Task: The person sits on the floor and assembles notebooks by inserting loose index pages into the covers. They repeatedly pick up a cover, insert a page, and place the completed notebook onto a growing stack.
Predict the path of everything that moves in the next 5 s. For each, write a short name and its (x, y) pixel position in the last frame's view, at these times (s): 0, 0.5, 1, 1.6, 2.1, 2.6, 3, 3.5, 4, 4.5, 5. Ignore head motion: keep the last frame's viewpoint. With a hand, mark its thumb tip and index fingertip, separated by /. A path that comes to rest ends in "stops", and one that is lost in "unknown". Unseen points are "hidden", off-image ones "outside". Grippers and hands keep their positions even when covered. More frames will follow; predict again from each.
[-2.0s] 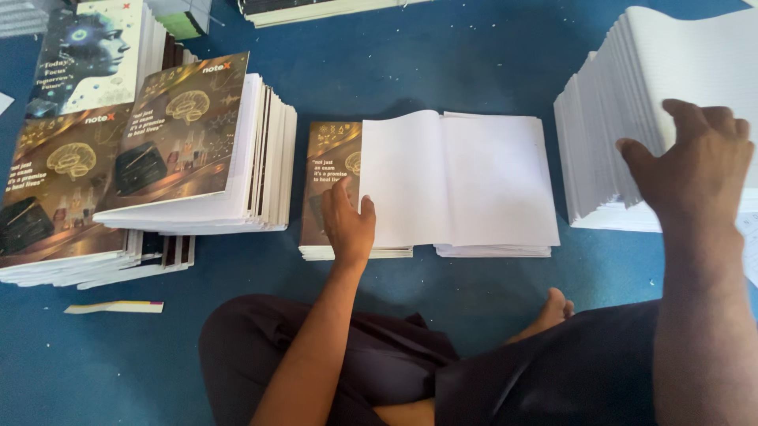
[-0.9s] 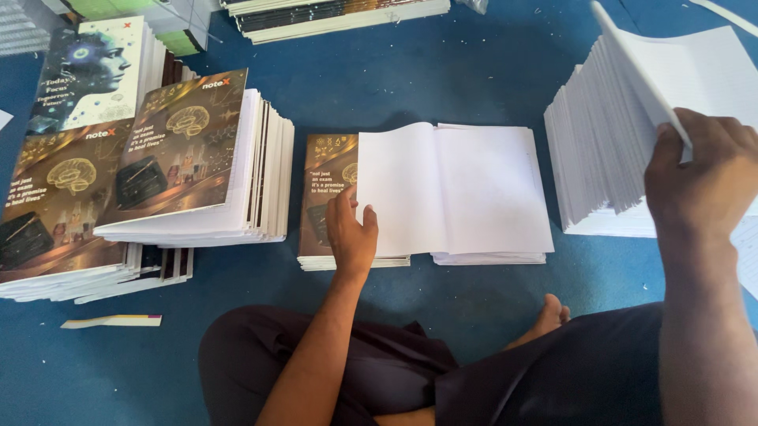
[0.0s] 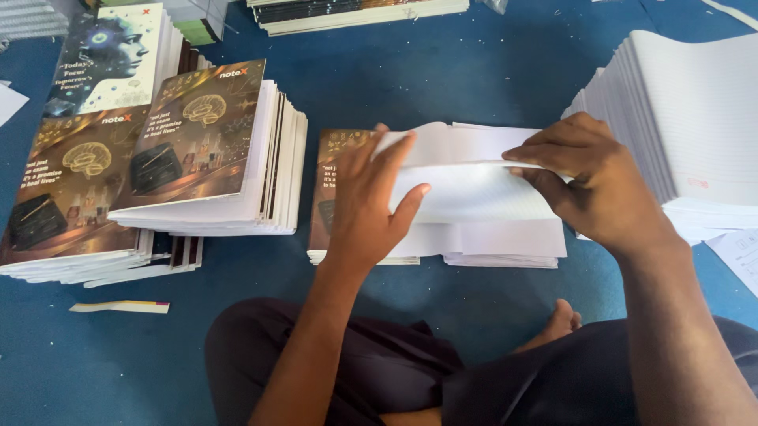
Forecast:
folded bundle of ruled pages: (474, 189) (456, 162) (463, 132) (517, 141) (536, 170) (530, 167) (517, 173) (519, 179) hidden hidden hidden
folded white index sheet: (456, 232) (456, 232) (456, 232) (456, 232) (437, 182) (433, 175) (436, 164) (484, 168) (483, 178) (452, 184) (440, 186)
left hand: (422, 187)/(406, 138) (401, 165)/(399, 154) (379, 156)/(383, 145) (405, 202)/(404, 196) (429, 235)/(425, 235) (422, 228)/(422, 230) (440, 241)/(431, 219) (451, 270)/(470, 255) (418, 217)/(403, 197) (394, 201)/(400, 185) (390, 200)/(389, 181)
right hand: (524, 177)/(509, 156) (514, 146)/(625, 68) (482, 202)/(480, 185) (543, 175)/(540, 157) (570, 187)/(579, 178) (564, 185)/(571, 178) (547, 187)/(554, 182) (528, 197)/(530, 192) (519, 192)/(517, 186) (489, 208)/(486, 193) (482, 210)/(479, 192)

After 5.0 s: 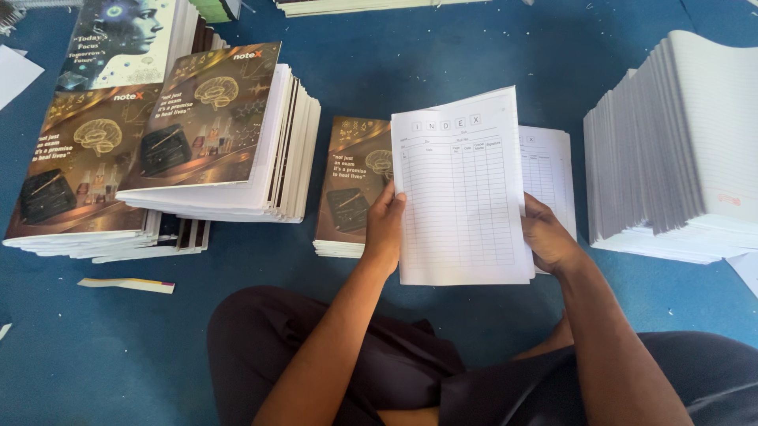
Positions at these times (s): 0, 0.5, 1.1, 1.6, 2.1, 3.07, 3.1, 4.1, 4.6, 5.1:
folded white index sheet: (462, 189) (458, 188) (457, 192) (458, 192) (457, 192) (463, 199) (463, 199) (508, 187) stops
brown noteX notebook cover: (358, 178) (358, 178) (358, 178) (358, 178) (358, 178) (358, 178) (358, 178) (358, 178) (376, 197) (367, 196)
left hand: (403, 195)/(403, 175) (400, 192)/(400, 171) (399, 192)/(406, 179) (405, 195)/(414, 194) (411, 191)/(420, 187) (417, 194)/(426, 191) (417, 194)/(426, 192) (397, 262)/(398, 217) (384, 253)/(389, 235) (379, 211)/(373, 210)
right hand: (498, 211)/(496, 192) (497, 211)/(496, 193) (493, 215)/(491, 197) (492, 214)/(495, 197) (489, 198)/(493, 198) (519, 188)/(488, 191) (516, 191)/(487, 192) (525, 202)/(532, 191) (532, 199)/(537, 189) (522, 198)/(527, 191)

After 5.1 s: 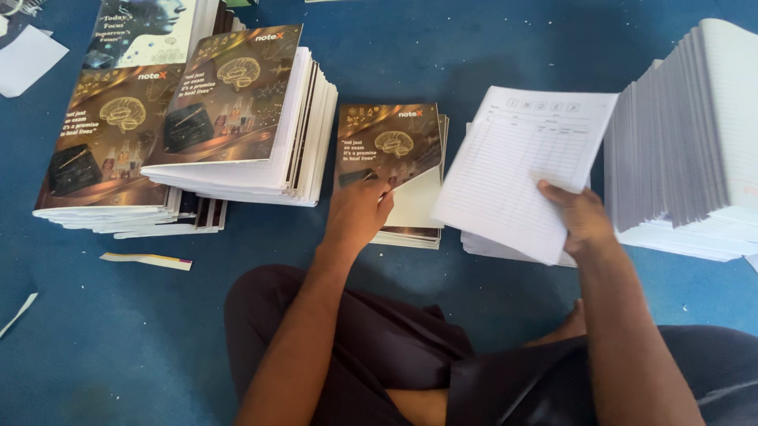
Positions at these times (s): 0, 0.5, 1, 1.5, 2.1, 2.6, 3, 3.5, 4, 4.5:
folded white index sheet: (526, 172) (499, 182) (514, 170) (517, 164) (528, 158) hidden hidden hidden hidden hidden
brown noteX notebook cover: (388, 160) (396, 149) (423, 159) (424, 165) (440, 177) (441, 179) (444, 179) (447, 175) (450, 167) (451, 168)
left hand: (392, 194)/(386, 194) (435, 206)/(427, 196) (396, 186)/(375, 163) (388, 192)/(375, 157) (398, 194)/(387, 155) (400, 195)/(391, 153) (403, 196)/(392, 157) (406, 196)/(393, 157) (410, 197)/(398, 156) (412, 196)/(398, 154)
right hand: (538, 184)/(543, 179) (496, 194)/(498, 190) (496, 191)/(493, 186) (495, 197)/(493, 187) (491, 208)/(488, 191) (490, 200)/(487, 193) (492, 203)/(494, 196) (492, 208)/(488, 197) (510, 197)/(500, 193) (501, 196)/(501, 184)

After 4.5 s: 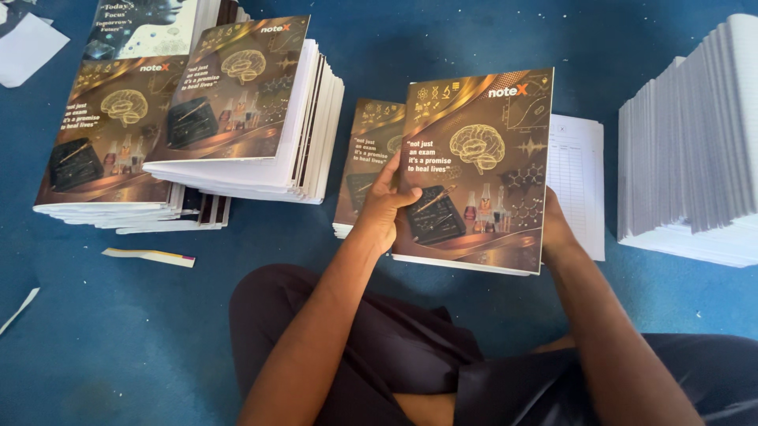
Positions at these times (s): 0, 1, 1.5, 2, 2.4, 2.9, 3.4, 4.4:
brown noteX notebook cover: (474, 170) (458, 158) (369, 56) (213, 56) (229, 82) (237, 97) (238, 97) (228, 89)
left hand: (422, 194)/(407, 150) (377, 158)/(392, 156) (371, 167)/(380, 167) (370, 163)/(381, 166) (363, 164)/(373, 157) (375, 164)/(380, 162) (360, 167)/(374, 162) (396, 174)/(402, 176)
right hand: (512, 195)/(511, 183) (512, 184)/(505, 164) (428, 89)/(421, 69) (262, 72)/(260, 62) (266, 104)/(263, 94) (269, 114)/(281, 92) (277, 120)/(304, 105) (473, 179)/(489, 164)

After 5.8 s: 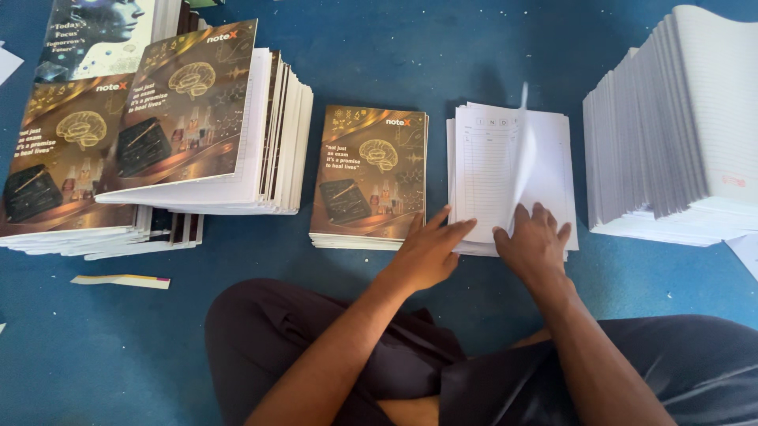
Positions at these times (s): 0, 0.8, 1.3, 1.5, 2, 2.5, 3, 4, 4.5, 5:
folded white index sheet: (529, 169) (471, 173) (460, 173) (457, 177) (467, 192) stops
folded bundle of ruled pages: (722, 104) (722, 104) (722, 104) (722, 104) (722, 104) (722, 104) outside (608, 60) (492, 134) (460, 167)
left hand: (454, 254)/(470, 218) (416, 204)/(407, 189) (385, 204)/(377, 187) (382, 201)/(365, 177) (380, 200)/(360, 176) (372, 194)/(364, 176) (370, 195)/(363, 178) (371, 192)/(359, 168) (384, 176)/(362, 144) (423, 163)/(417, 150)
right hand: (497, 231)/(523, 210) (459, 225)/(475, 192) (470, 235)/(489, 207) (470, 235)/(490, 204) (521, 200)/(532, 183) (690, 144)/(722, 128) (694, 141)/(724, 123) (641, 107)/(642, 103) (578, 123)/(579, 103) (516, 145)/(509, 131)

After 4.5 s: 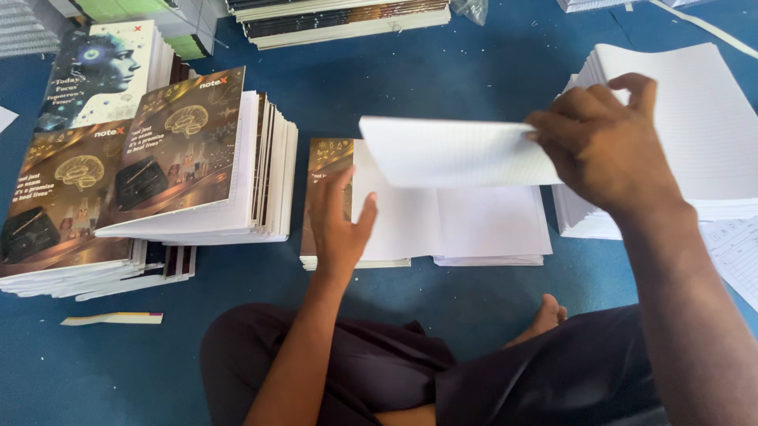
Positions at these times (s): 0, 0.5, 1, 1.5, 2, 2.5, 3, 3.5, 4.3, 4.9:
folded white index sheet: (441, 207) (441, 207) (441, 207) (441, 207) (441, 207) (407, 185) (404, 185) (446, 165) (452, 174) (440, 179)
folded bundle of ruled pages: (462, 151) (438, 178) (457, 141) (449, 147) (501, 146) (496, 168) (492, 173) (504, 173) hidden hidden
left hand: (371, 195)/(349, 166) (405, 181)/(399, 169) (394, 178)/(386, 170) (381, 177)/(385, 172) (377, 215)/(355, 209) (373, 240)/(335, 208) (365, 209)/(365, 199) (434, 212)/(444, 202) (392, 192)/(373, 172) (391, 193)/(379, 171)
right hand: (537, 140)/(536, 123) (485, 161)/(477, 149) (483, 154)/(567, 101) (467, 198)/(464, 188) (527, 168)/(532, 155) (523, 179)/(534, 172) (520, 182)/(531, 177) (517, 189)/(525, 183) (490, 196)/(488, 177) (474, 203)/(474, 183)

